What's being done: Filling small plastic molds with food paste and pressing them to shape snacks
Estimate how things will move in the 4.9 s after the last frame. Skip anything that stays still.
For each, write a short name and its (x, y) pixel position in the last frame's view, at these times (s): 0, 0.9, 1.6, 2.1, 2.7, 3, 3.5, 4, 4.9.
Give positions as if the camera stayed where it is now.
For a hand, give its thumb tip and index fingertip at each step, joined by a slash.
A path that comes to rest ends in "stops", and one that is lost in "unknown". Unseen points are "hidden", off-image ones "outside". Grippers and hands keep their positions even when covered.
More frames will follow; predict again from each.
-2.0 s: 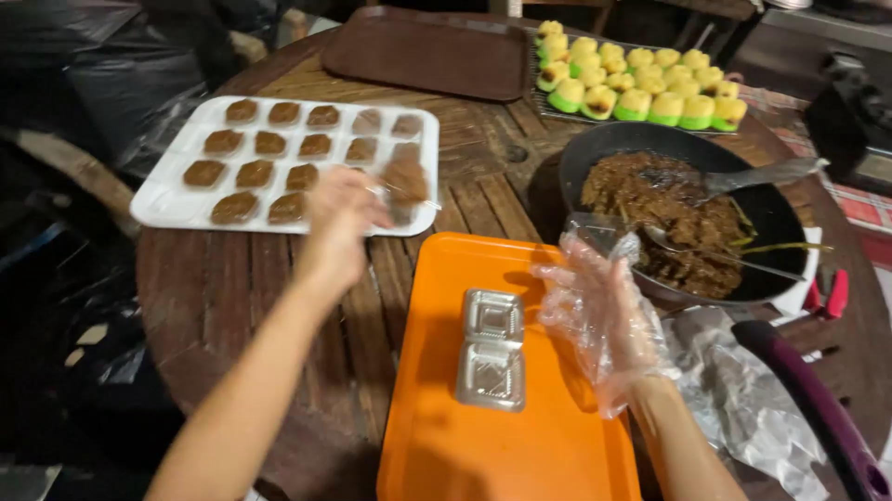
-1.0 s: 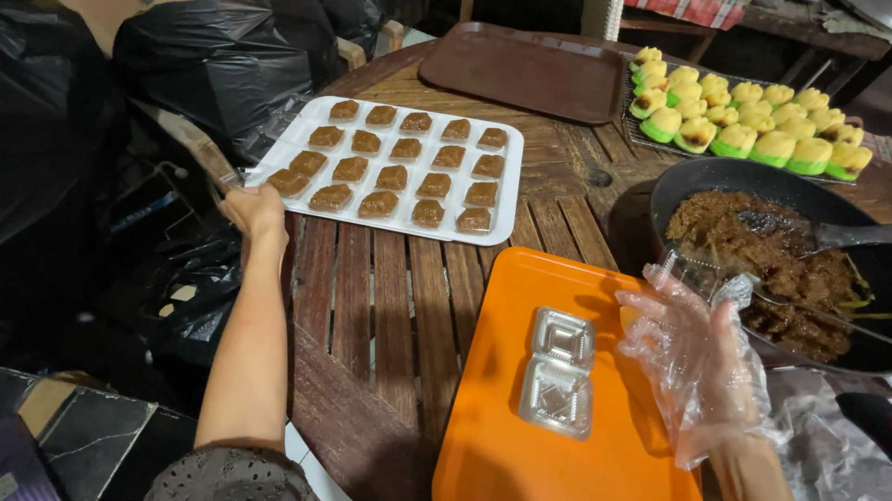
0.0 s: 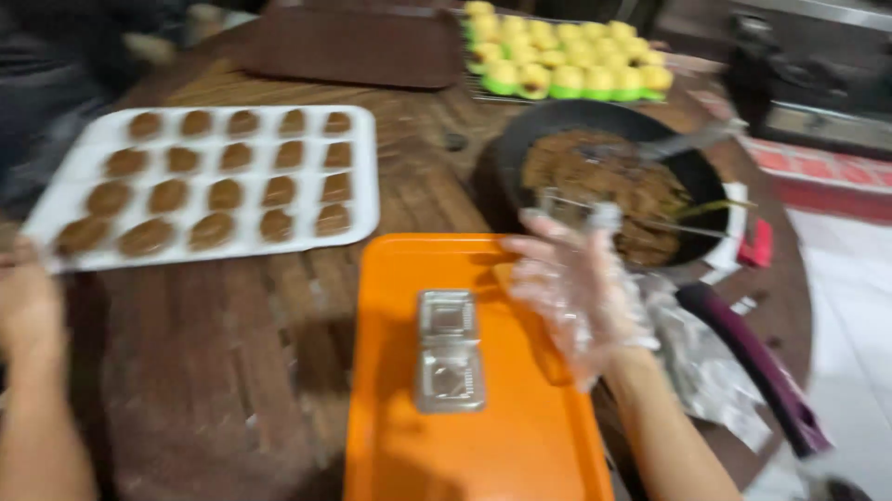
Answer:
small orange square mold: (507, 277) (507, 277) (507, 277) (507, 277) (507, 277) (507, 277) (507, 277) (537, 263) (534, 251)
empty clear plastic clamshell container: (569, 210) (456, 287) (450, 264) (450, 263) (449, 261) (449, 260) (449, 260) hidden hidden
left hand: (19, 238)/(40, 265) (462, 314)/(446, 322) (530, 293)/(521, 272) (510, 290)/(505, 261) (525, 303)/(519, 250) (524, 301)/(519, 251) (525, 305)/(526, 262) (538, 294)/(534, 244) (543, 282)/(533, 233)
right hand: (599, 232)/(529, 224) (567, 234)/(544, 232) (645, 272)/(638, 278) (623, 255)/(634, 264) (595, 240)/(616, 249) (608, 242)/(607, 247) (599, 232)/(606, 251) (581, 242)/(577, 240) (586, 219)/(586, 200)

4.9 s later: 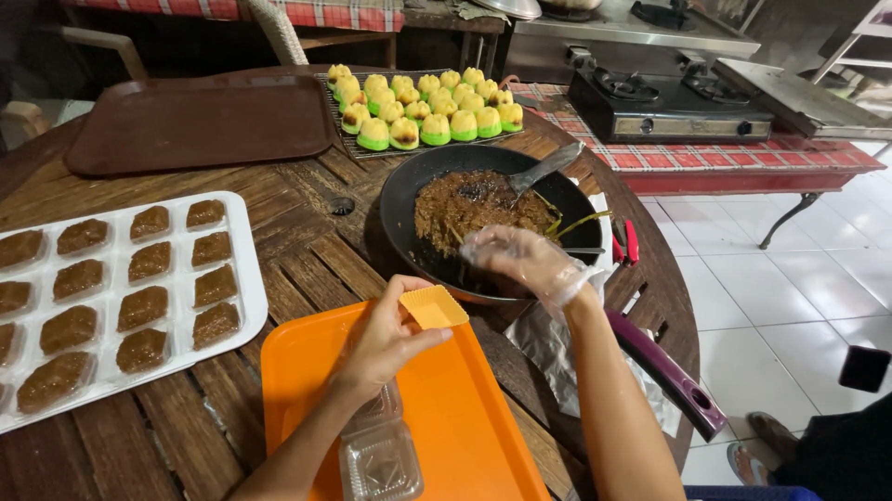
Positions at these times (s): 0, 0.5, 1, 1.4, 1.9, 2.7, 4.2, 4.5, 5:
small orange square mold: (433, 308) (434, 310) (436, 312) (435, 312) (434, 313) (427, 309) (431, 284) stops
left hand: (449, 337)/(430, 289) (454, 343)/(433, 292) (455, 345)/(436, 294) (454, 343)/(435, 292) (451, 345)/(433, 295) (446, 336)/(426, 290) (415, 249)/(435, 258) (414, 249)/(435, 259) (402, 247)/(432, 258)
right hand: (473, 266)/(469, 246) (474, 258)/(479, 239) (454, 269)/(459, 251) (482, 251)/(481, 232) (487, 252)/(493, 227) (480, 245)/(480, 230) (486, 242)/(492, 231) (496, 236)/(504, 226) (499, 223)/(493, 211)

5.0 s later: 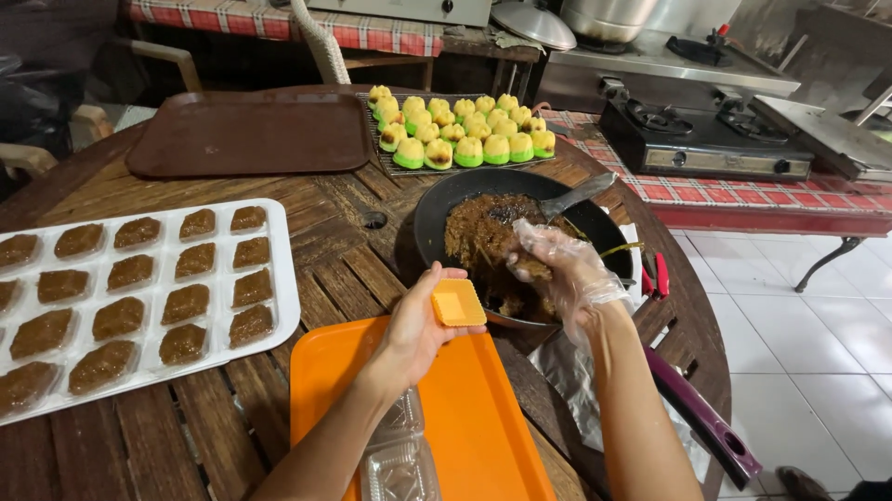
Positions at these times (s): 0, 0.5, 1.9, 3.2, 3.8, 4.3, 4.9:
small orange square mold: (457, 302) (459, 294) (451, 294) (439, 288) (443, 288) (437, 284) (432, 288)
left hand: (435, 263)/(462, 276) (429, 260)/(463, 267) (424, 259)/(462, 268) (409, 246)/(449, 259) (403, 241)/(459, 264) (393, 236)/(446, 262) (405, 241)/(462, 269)
right hand: (531, 247)/(525, 234) (479, 280)/(478, 242) (469, 291)/(461, 286) (444, 288)/(434, 272) (449, 282)/(450, 281) (458, 287)/(449, 278) (429, 301)/(421, 280)

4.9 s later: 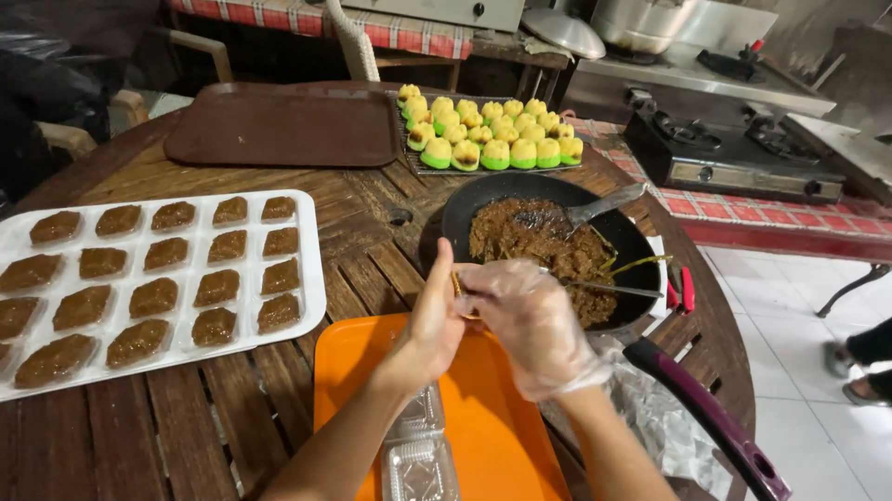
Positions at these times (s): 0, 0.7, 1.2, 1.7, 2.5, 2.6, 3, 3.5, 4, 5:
small orange square mold: (461, 292) (465, 292) (465, 301) (473, 294) (479, 300) (479, 298) (478, 295) (478, 293) (474, 296) (470, 291)
left hand: (438, 244)/(492, 275) (450, 248)/(456, 255) (448, 251)/(482, 276) (450, 252)/(490, 278) (450, 260)/(480, 281) (451, 260)/(481, 281) (451, 252)/(486, 274) (445, 247)/(488, 274) (446, 250)/(487, 281) (453, 254)/(494, 288)
right hand: (461, 305)/(455, 283) (450, 304)/(461, 268) (482, 299)/(473, 288) (485, 288)/(471, 273) (546, 272)/(536, 264) (543, 271)/(534, 259) (484, 297)/(473, 280) (500, 298)/(480, 273) (500, 302)/(492, 307) (495, 307)/(464, 289)

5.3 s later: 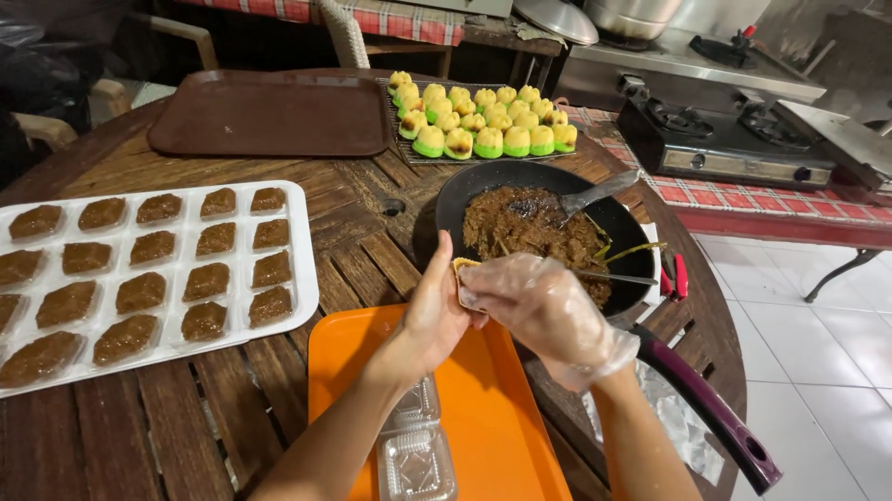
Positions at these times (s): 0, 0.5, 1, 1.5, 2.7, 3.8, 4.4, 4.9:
small orange square mold: (467, 281) (464, 284) (467, 276) (468, 271) (476, 277) (453, 265) (449, 257) (449, 257)
left hand: (440, 238)/(484, 275) (443, 239)/(494, 277) (434, 232)/(481, 267) (429, 228)/(475, 253) (439, 228)/(484, 257) (415, 223)/(479, 232) (395, 212)/(475, 226) (397, 212)/(481, 225)
right hand: (490, 294)/(460, 281) (475, 291)/(456, 282) (479, 293)/(462, 278) (507, 284)/(504, 267) (502, 283)/(500, 264) (469, 300)/(452, 235) (451, 305)/(444, 277) (460, 300)/(436, 254)

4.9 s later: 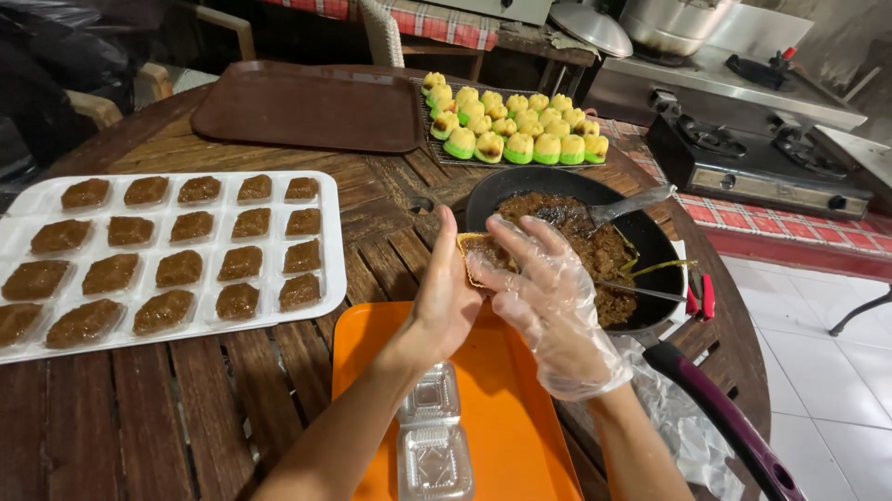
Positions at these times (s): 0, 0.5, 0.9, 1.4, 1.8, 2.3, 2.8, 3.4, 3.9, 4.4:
left hand: (436, 211)/(515, 230) (432, 204)/(503, 229) (441, 213)/(502, 245) (429, 209)/(488, 237) (433, 209)/(495, 234) (445, 225)/(472, 216) (454, 234)/(474, 217) (460, 234)/(474, 228) stops
right hand: (492, 302)/(473, 256) (527, 264)/(504, 205) (527, 309)/(488, 232) (512, 290)/(475, 243) (477, 309)/(468, 245) (507, 264)/(515, 213) (515, 271)/(517, 230) (538, 302)/(530, 299) (552, 302)/(541, 304) (548, 326)/(539, 316)

